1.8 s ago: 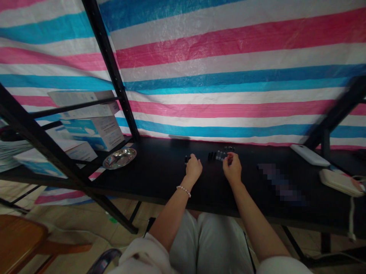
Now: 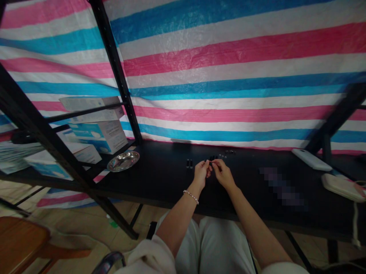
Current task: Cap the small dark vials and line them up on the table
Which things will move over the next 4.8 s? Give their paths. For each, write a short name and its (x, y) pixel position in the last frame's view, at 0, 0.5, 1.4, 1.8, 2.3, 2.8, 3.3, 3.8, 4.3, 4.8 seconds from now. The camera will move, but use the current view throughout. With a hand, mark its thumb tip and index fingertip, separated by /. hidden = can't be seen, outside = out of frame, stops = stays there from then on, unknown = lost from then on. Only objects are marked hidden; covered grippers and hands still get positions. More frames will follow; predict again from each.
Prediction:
small clear vial: (210, 162) (210, 162) (210, 162) (210, 162) (210, 163) (211, 164) (232, 163) (228, 164) stops
right hand: (214, 165)/(212, 163) (215, 164)/(212, 162) (215, 165)/(211, 162) (215, 165)/(211, 162) (216, 166)/(212, 163) (213, 169)/(211, 166) (230, 162)/(230, 161) (227, 164)/(227, 165) (226, 165)/(227, 165) (226, 165)/(229, 162)

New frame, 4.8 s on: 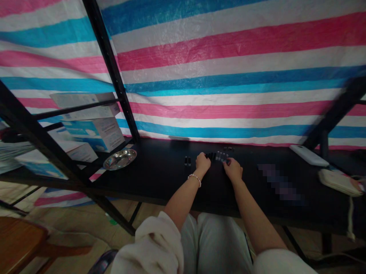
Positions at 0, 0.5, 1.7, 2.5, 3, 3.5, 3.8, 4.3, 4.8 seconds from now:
small clear vial: (189, 163) (189, 163) hidden (197, 161) (206, 161) stops
black vial cap: (189, 159) (189, 159) hidden (197, 158) (202, 158) (204, 158) (203, 159) stops
left hand: (208, 159)/(208, 158) (208, 160)/(207, 159) (197, 163)/(190, 155) (200, 160)/(199, 162) (206, 155)/(205, 158) (208, 158)/(207, 159) (207, 158)/(205, 160) (205, 157)/(202, 161) (204, 156)/(202, 160)
right hand: (224, 162)/(227, 159) (229, 160)/(229, 156) (228, 160)/(228, 155) (224, 160)/(224, 156) (208, 166)/(205, 162) (209, 165)/(207, 162) stops

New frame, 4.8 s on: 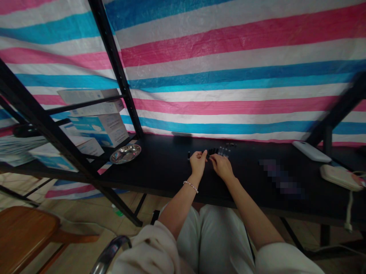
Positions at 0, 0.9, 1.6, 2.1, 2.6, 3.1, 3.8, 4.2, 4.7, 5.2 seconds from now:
small clear vial: (209, 157) (210, 155) (209, 156) (211, 157) (231, 158) (231, 158) (231, 156) stops
left hand: (206, 151)/(204, 155) (207, 151)/(205, 155) (209, 153)/(207, 155) (204, 150)/(203, 152) (206, 154)/(204, 153) (207, 157)/(205, 155) (208, 157)/(208, 157) (207, 157)/(208, 156) (208, 156)/(203, 150) (193, 156)/(189, 153)
right hand: (211, 159)/(210, 159) (214, 157)/(215, 159) (211, 159)/(210, 158) (212, 160)/(212, 159) (230, 157)/(231, 158) (230, 159)/(230, 158) (229, 157)/(233, 155) stops

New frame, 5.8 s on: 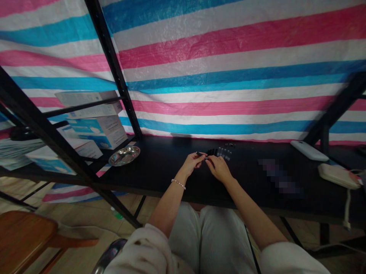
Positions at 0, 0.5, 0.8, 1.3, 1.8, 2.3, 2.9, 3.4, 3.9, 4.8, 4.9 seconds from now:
small clear vial: (204, 156) (204, 157) (204, 157) (204, 157) (204, 157) (204, 158) (235, 156) stops
left hand: (205, 156)/(207, 156) (206, 159)/(206, 157) (204, 157)/(205, 157) (204, 155)/(202, 159) (201, 153)/(198, 157) (204, 156)/(202, 158) (199, 156)/(196, 158) (200, 158)/(198, 158) (201, 159)/(199, 159) (207, 160)/(206, 158) (207, 160)/(206, 158)
right hand: (207, 162)/(206, 159) (207, 162)/(206, 161) (207, 162)/(206, 161) (207, 162)/(206, 161) (208, 162)/(207, 160) (207, 162)/(205, 157) (232, 153)/(233, 151) (230, 160)/(231, 160) (231, 160)/(232, 160) (235, 157)/(239, 149) (235, 157)/(240, 149)

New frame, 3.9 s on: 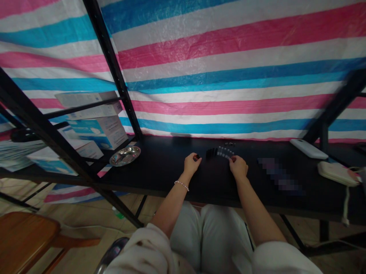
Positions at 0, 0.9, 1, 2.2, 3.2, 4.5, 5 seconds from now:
black vial cap: (198, 157) (205, 154) (205, 154) (206, 156) (206, 156) hidden hidden
small roller stopper: hidden hidden hidden (235, 143) (240, 154) (211, 156) (211, 156)
left hand: (201, 159)/(199, 158) (207, 160)/(206, 158) (207, 160)/(206, 157) (195, 153)/(194, 162) (197, 153)/(196, 161) (204, 152)/(201, 153) (205, 152)/(200, 153)
right hand: (231, 159)/(232, 159) (235, 156)/(239, 148) (235, 156)/(239, 148) (233, 154)/(236, 150) (239, 151)/(240, 151) (212, 160)/(211, 158) (212, 161)/(211, 159)

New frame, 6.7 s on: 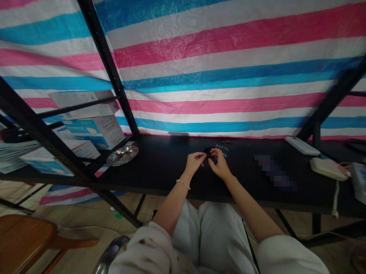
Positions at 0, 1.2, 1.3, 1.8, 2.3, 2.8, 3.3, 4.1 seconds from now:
small roller stopper: (208, 155) (209, 155) (209, 155) (209, 155) (210, 155) (209, 155) (208, 155) (200, 152)
right hand: (210, 160)/(211, 150) (211, 160)/(211, 150) (211, 160)/(211, 150) (212, 159)/(211, 150) (212, 157)/(212, 150) (211, 158)/(210, 150) (209, 158)/(210, 149) (221, 152)/(223, 146)

